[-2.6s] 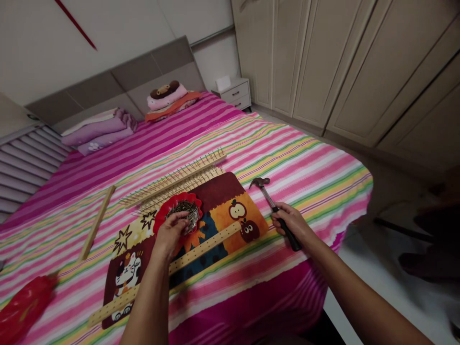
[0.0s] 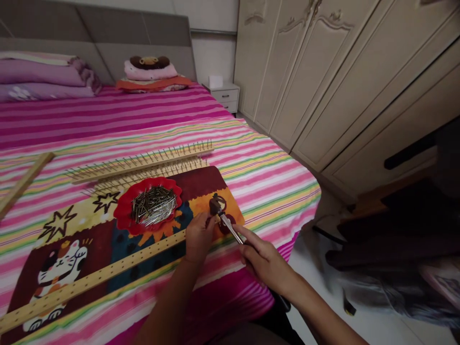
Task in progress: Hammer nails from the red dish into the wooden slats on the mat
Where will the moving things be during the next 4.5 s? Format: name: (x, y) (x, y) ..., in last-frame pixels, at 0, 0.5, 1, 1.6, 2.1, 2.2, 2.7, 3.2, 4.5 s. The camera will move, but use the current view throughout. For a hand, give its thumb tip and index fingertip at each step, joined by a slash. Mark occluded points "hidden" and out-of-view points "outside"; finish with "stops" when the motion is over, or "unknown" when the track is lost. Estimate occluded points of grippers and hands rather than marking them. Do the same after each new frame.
claw hammer with black grip: (234, 232) (245, 230) (253, 232) (252, 234) (255, 237) (255, 237) (255, 237) (229, 234) (251, 235)
small metal nail: hidden hidden hidden (174, 210) (202, 216) (203, 215) (203, 219) (203, 220) hidden
left hand: (213, 217)/(215, 218) (211, 219)/(212, 216) (166, 203)/(168, 203) (177, 207)/(172, 206) (205, 214)/(199, 214) (207, 214)/(201, 214) (205, 218)/(203, 219) (203, 220)/(204, 222) (159, 209)/(158, 212)
right hand: (241, 246)/(231, 225) (252, 246)/(246, 225) (258, 248)/(254, 229) (258, 250)/(254, 230) (260, 250)/(255, 232) (260, 250)/(255, 232) (259, 250)/(254, 233) (238, 252)/(228, 228) (257, 254)/(250, 232)

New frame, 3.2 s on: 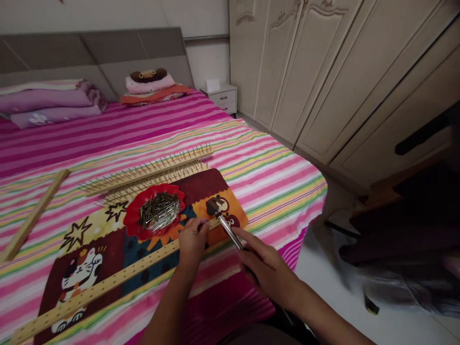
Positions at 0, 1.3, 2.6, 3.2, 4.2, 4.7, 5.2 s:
claw hammer with black grip: (231, 235) (253, 235) (250, 239) (216, 241) (246, 238) stops
small metal nail: hidden hidden hidden hidden hidden (156, 222) (160, 248)
left hand: (208, 222)/(209, 224) (165, 214)/(164, 217) (201, 225)/(201, 225) (201, 227)/(203, 228) (163, 215)/(165, 218) (157, 222)/(156, 223) (158, 251)/(159, 250)
right hand: (241, 252)/(230, 229) (260, 253)/(254, 232) (256, 255)/(249, 234) (228, 257)/(213, 236) (252, 252)/(247, 232) stops

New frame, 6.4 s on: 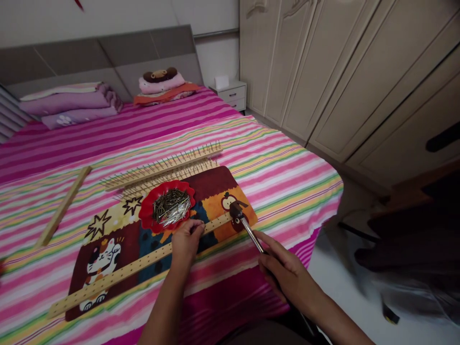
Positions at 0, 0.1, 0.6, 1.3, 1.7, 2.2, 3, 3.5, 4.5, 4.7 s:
claw hammer with black grip: (253, 238) (248, 239) (217, 241) (252, 237) (253, 238) (255, 239) (252, 238) (245, 240) (248, 228) (254, 233)
left hand: (204, 224)/(204, 225) (204, 225)/(204, 225) (203, 227)/(205, 229) (185, 201)/(187, 203) (189, 201)/(188, 203) (186, 199)/(182, 203) (195, 225)/(191, 224) (197, 228)/(195, 228) (186, 217)/(187, 215) (185, 202)/(187, 202)
right hand: (259, 253)/(252, 232) (253, 253)/(246, 232) (229, 257)/(215, 236) (258, 252)/(253, 233) (259, 253)/(253, 233) (260, 255)/(255, 234) (259, 254)/(253, 234) (251, 257)/(244, 235) (255, 245)/(249, 224) (258, 247)/(255, 227)

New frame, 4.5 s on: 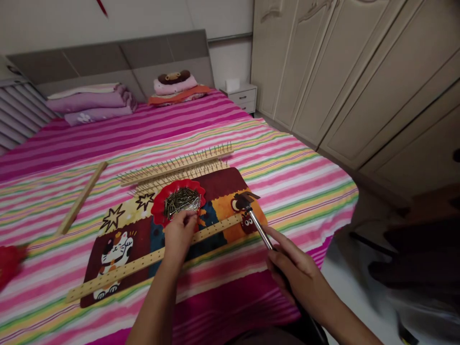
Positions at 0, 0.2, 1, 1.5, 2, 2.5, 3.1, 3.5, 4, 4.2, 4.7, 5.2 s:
claw hammer with black grip: (261, 231) (266, 236) (269, 238) (266, 239) (255, 243) (213, 246) (264, 239) (266, 240) (264, 247) (261, 246) (254, 247) (247, 249)
small metal nail: hidden hidden (192, 196) (195, 231) (199, 232) (198, 234) hidden hidden hidden hidden hidden hidden
small metal nail: hidden hidden hidden hidden hidden hidden hidden hidden (180, 215) (179, 225) (188, 233) (191, 235)
left hand: (197, 216)/(197, 214) (196, 201)/(197, 201) (194, 198)/(192, 199) (198, 228)/(193, 229) (200, 232)/(199, 233) (200, 233)/(199, 234) (190, 205)/(192, 203) (191, 200)/(193, 203) (180, 217)/(180, 211) (182, 229)/(179, 222) (190, 233)/(187, 232) (192, 235)/(190, 234)
right hand: (268, 248)/(261, 227) (272, 250)/(267, 230) (276, 253)/(270, 233) (272, 255)/(266, 234) (260, 260)/(254, 237) (223, 263)/(210, 242) (271, 253)/(266, 233) (274, 255)/(267, 236) (272, 263)/(264, 240) (269, 264)/(262, 240) (262, 266)/(256, 243) (254, 267)/(248, 244)

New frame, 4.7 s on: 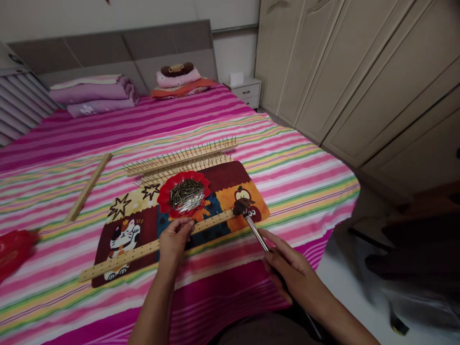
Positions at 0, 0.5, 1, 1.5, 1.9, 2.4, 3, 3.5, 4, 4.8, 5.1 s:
claw hammer with black grip: (257, 234) (251, 236) (210, 235) (250, 222) (262, 227) (259, 229) (252, 234) (250, 235) (203, 236) (256, 232) (256, 233)
small metal nail: hidden hidden hidden hidden hidden (181, 204) (185, 225) (192, 225) (189, 226) hidden hidden
left hand: (195, 220)/(192, 221) (197, 223)/(195, 222) (196, 224)/(197, 225) (190, 218)/(191, 214) (193, 202)/(196, 202) (180, 205)/(180, 200) (187, 225)/(184, 221) (191, 225)/(189, 224) (190, 227)/(191, 228) (185, 203)/(186, 206) (189, 202)/(187, 205)
right hand: (266, 250)/(259, 231) (258, 251)/(251, 231) (219, 250)/(207, 231) (256, 239)/(252, 217) (267, 241)/(263, 223) (265, 243)/(261, 223) (259, 249)/(255, 228) (254, 251)/(250, 230) (213, 251)/(201, 231) (261, 246)/(257, 227) (261, 248)/(257, 229)

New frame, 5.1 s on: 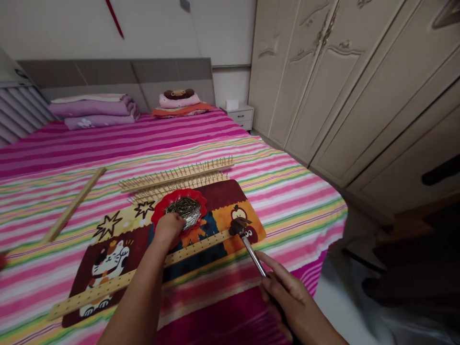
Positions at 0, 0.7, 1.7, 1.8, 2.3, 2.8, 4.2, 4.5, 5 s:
claw hammer with black grip: (254, 257) (245, 262) (204, 270) (194, 269) (218, 258) (246, 253) (232, 269) (231, 271) (226, 272)
small metal nail: hidden (167, 248) (179, 252) (178, 253) (179, 252) hidden hidden hidden hidden
small metal nail: hidden hidden hidden hidden hidden hidden (155, 265) (166, 254) (171, 254)
left hand: (185, 221)/(182, 225) (169, 249)/(167, 244) (179, 252)/(180, 253) (178, 252)/(180, 253) (177, 253)/(179, 248) (185, 223)/(188, 224) (157, 262)/(154, 261) (167, 254)/(166, 252) (169, 254)/(171, 253)
right hand: (260, 273)/(255, 252) (251, 280)/(246, 256) (212, 290)/(203, 266) (203, 287)/(193, 263) (222, 277)/(219, 252) (250, 269)/(248, 246) (236, 293)/(235, 260) (234, 292)/(233, 261) (230, 295)/(229, 264)

